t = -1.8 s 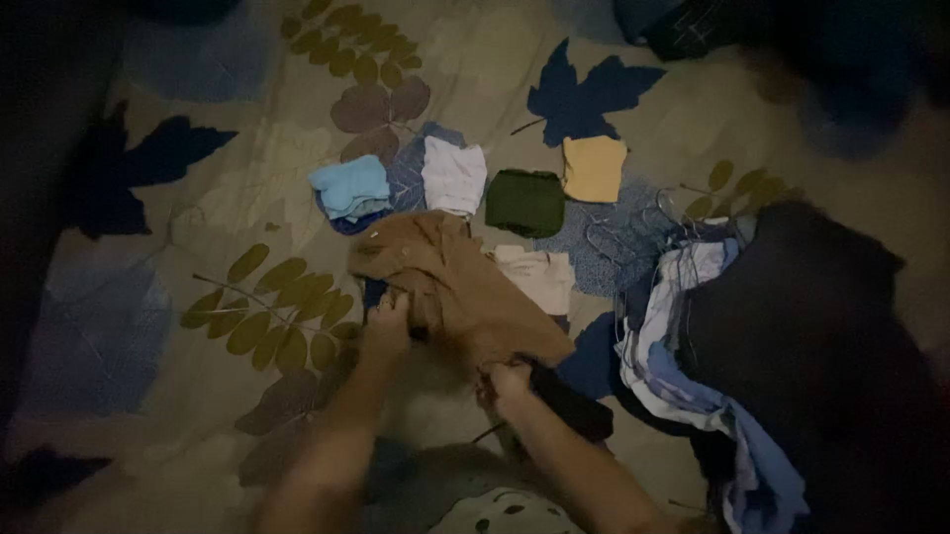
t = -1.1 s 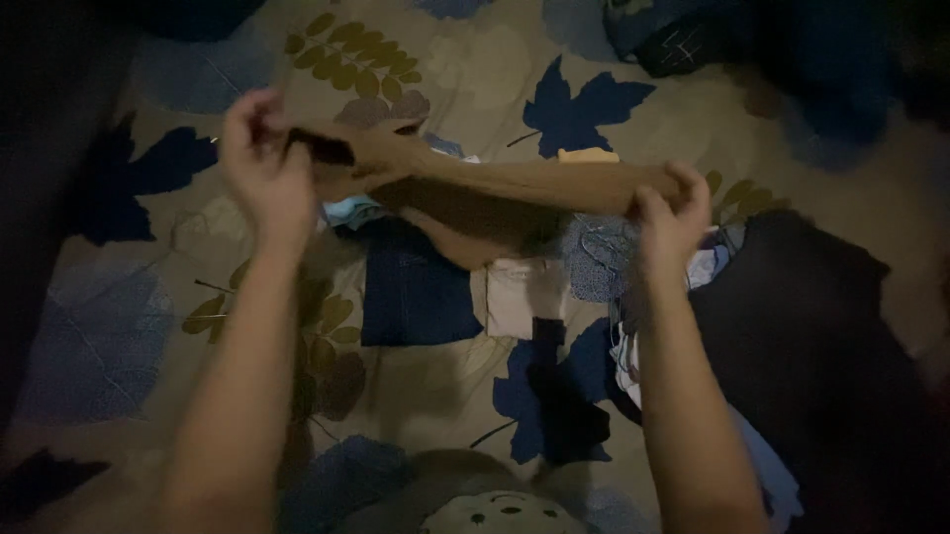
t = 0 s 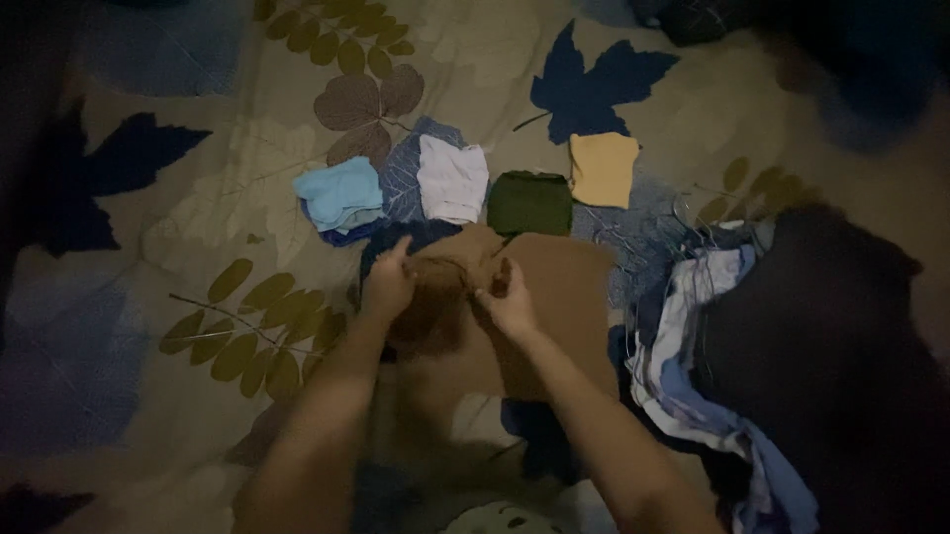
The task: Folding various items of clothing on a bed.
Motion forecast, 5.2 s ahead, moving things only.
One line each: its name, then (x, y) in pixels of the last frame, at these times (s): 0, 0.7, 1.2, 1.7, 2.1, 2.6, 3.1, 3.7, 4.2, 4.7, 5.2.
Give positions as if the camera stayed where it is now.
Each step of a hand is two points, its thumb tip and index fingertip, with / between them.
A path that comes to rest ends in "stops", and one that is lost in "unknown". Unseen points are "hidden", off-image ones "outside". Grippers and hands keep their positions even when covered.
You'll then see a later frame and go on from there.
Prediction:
brown polo shirt: (502, 319) (499, 326) (491, 317) (496, 326) (497, 315) (498, 324) (495, 307) (486, 305) (496, 304) (494, 300) (487, 312)
left hand: (413, 269)/(405, 235) (483, 248)/(463, 233) (421, 212)/(415, 194) (436, 324)/(443, 291) (437, 344)/(465, 325) (406, 418)/(449, 382) (417, 312)/(409, 335) (409, 318)/(376, 298) (460, 345)/(455, 305) (439, 219)/(416, 203) (434, 250)/(446, 231)
right hand: (479, 287)/(506, 258) (539, 271)/(535, 235) (562, 262)/(563, 242) (496, 358)/(495, 323) (553, 402)/(538, 366) (578, 405)/(565, 387) (589, 354)/(581, 336) (587, 343)/(590, 320) (511, 368)/(516, 331) (545, 271)/(540, 241) (564, 284)/(554, 259)

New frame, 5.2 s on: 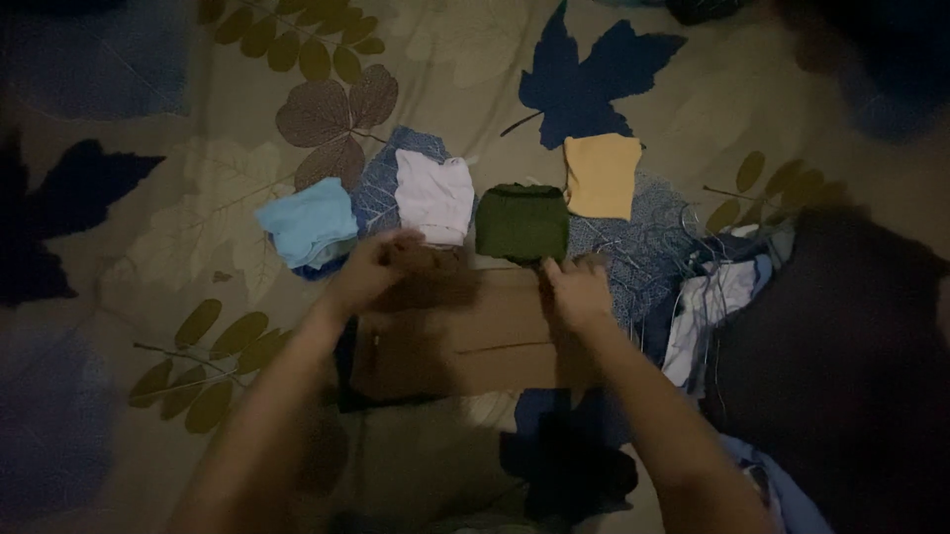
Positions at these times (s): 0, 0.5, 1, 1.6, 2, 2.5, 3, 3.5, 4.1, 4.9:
brown polo shirt: (475, 329) (478, 355) (490, 369) (491, 374) (477, 370) (400, 409) (408, 395) (411, 385) (380, 428) (522, 371)
left hand: (411, 268)/(423, 246) (402, 343)/(405, 349) (412, 352)/(411, 336) (442, 372)/(432, 329) (410, 357)/(414, 341) (332, 317)/(407, 319) (376, 365)/(352, 323) (389, 383)/(398, 355) (368, 377)/(397, 382) (490, 344)/(481, 309)
right hand: (560, 291)/(549, 262) (540, 303)/(536, 282) (579, 367)/(595, 332) (584, 350)/(620, 329) (581, 360)/(586, 366) (455, 385)/(470, 367) (405, 438)/(412, 376) (456, 338)/(495, 318) (370, 514)/(361, 481) (548, 360)/(588, 332)

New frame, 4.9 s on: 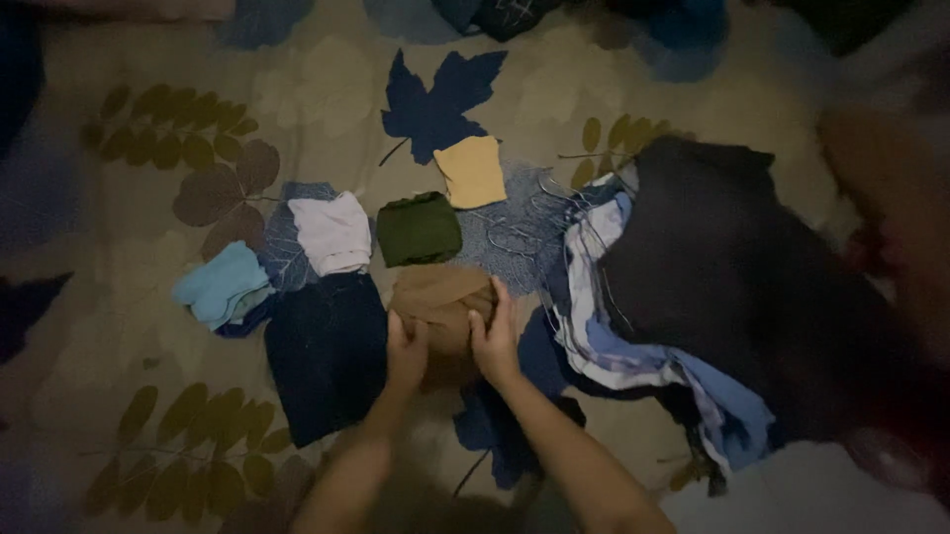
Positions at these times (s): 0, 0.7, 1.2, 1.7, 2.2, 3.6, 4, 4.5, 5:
brown polo shirt: (442, 314) (453, 299) (450, 335) stops
pair of dark brown socks: (552, 411) (552, 411) (552, 411) (519, 432) (584, 463) (624, 310) (609, 368) (576, 379) (566, 376)
left hand: (425, 315)/(409, 290) (438, 322)/(422, 289) (429, 329)/(411, 294) (458, 447)/(445, 401) (559, 382)/(555, 369) (550, 310)/(561, 294) (582, 325)/(574, 325) (520, 344)/(517, 327) (511, 341)/(503, 322)
right hand: (473, 309)/(496, 275) (449, 326)/(453, 288) (511, 327)/(520, 294) (515, 437)/(510, 411) (571, 416)/(568, 385) (616, 296)/(618, 286) (569, 337)/(576, 307) (569, 332)/(571, 310) (549, 377)/(553, 345)

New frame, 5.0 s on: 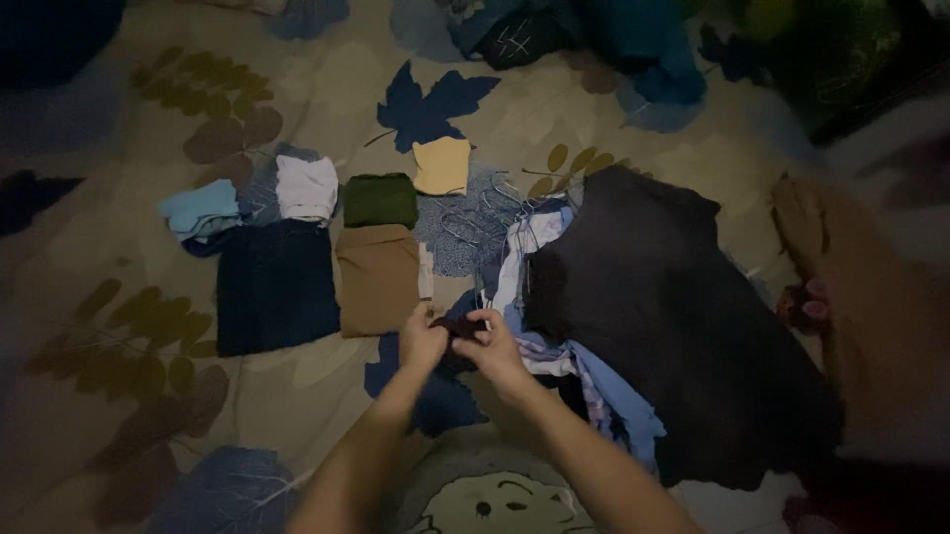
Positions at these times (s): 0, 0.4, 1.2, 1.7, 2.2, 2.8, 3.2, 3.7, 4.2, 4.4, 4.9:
pair of dark brown socks: (460, 332) (466, 316) (471, 325) (470, 310) (463, 316) (439, 325) (473, 323) (448, 325) (439, 327) (452, 325) (449, 321)
left hand: (442, 322)/(438, 305) (466, 330)/(457, 299) (448, 298)/(474, 301) (422, 286)/(448, 281) (403, 284)/(412, 291) (428, 309)/(412, 285) (450, 315)/(449, 300) (428, 315)/(419, 303) (426, 315)/(423, 297) (444, 325)/(454, 320) (437, 315)/(444, 315)
right hand: (458, 346)/(467, 320) (481, 329)/(488, 300) (487, 305)/(479, 305) (525, 294)/(513, 295) (529, 296)/(516, 301) (533, 315)/(530, 303) (486, 305)/(491, 301) (448, 334)/(456, 306) (439, 329)/(443, 311) (465, 311)/(470, 293) (475, 301)/(471, 303)

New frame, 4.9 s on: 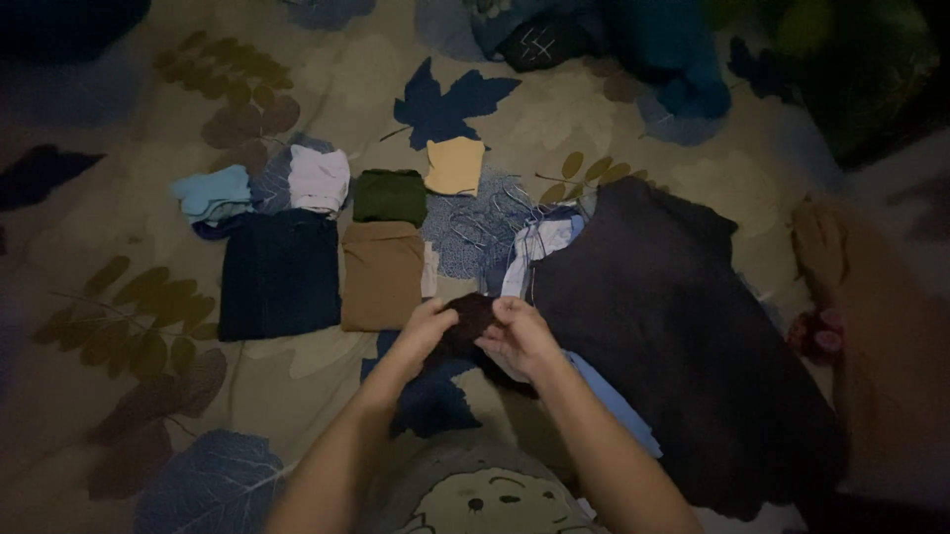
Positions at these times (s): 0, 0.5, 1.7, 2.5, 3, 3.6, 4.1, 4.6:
pair of dark brown socks: (469, 320) (483, 324) (463, 303) (490, 267) (527, 263) (464, 260) (525, 278) (461, 285)
left hand: (457, 314)/(464, 314) (459, 279)/(490, 291) (445, 254)/(476, 266) (433, 242)/(435, 266) (444, 267)/(449, 280) (472, 259)/(470, 240) (463, 258)/(457, 233) (449, 270)/(443, 236)
right hand: (495, 303)/(492, 305) (499, 303)/(489, 285) (487, 281)/(491, 271) (565, 257)/(572, 260) (572, 233)/(573, 227) (475, 262)/(495, 216) (565, 225)/(562, 212) (480, 299)/(464, 283)

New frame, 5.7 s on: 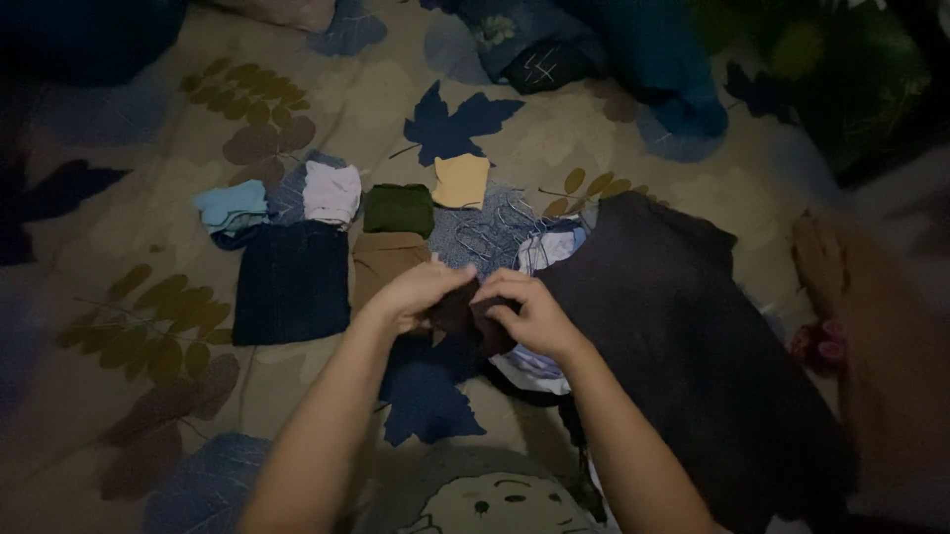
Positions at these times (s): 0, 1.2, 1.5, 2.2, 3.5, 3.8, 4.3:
pair of dark brown socks: (468, 311) (480, 281) (473, 294) (476, 270) (452, 265) (461, 255) (454, 248)
left hand: (473, 269)/(462, 296) (479, 273)/(484, 261) (456, 251)/(464, 217) (444, 247)/(455, 240) (441, 249)/(417, 232) (467, 259)/(430, 226) (459, 271)/(426, 225)
right hand: (487, 313)/(479, 303) (500, 291)/(508, 257) (481, 314)/(474, 276) (487, 260)/(504, 242) (485, 310)/(478, 300) (473, 278)/(490, 290) (489, 299)/(471, 275)

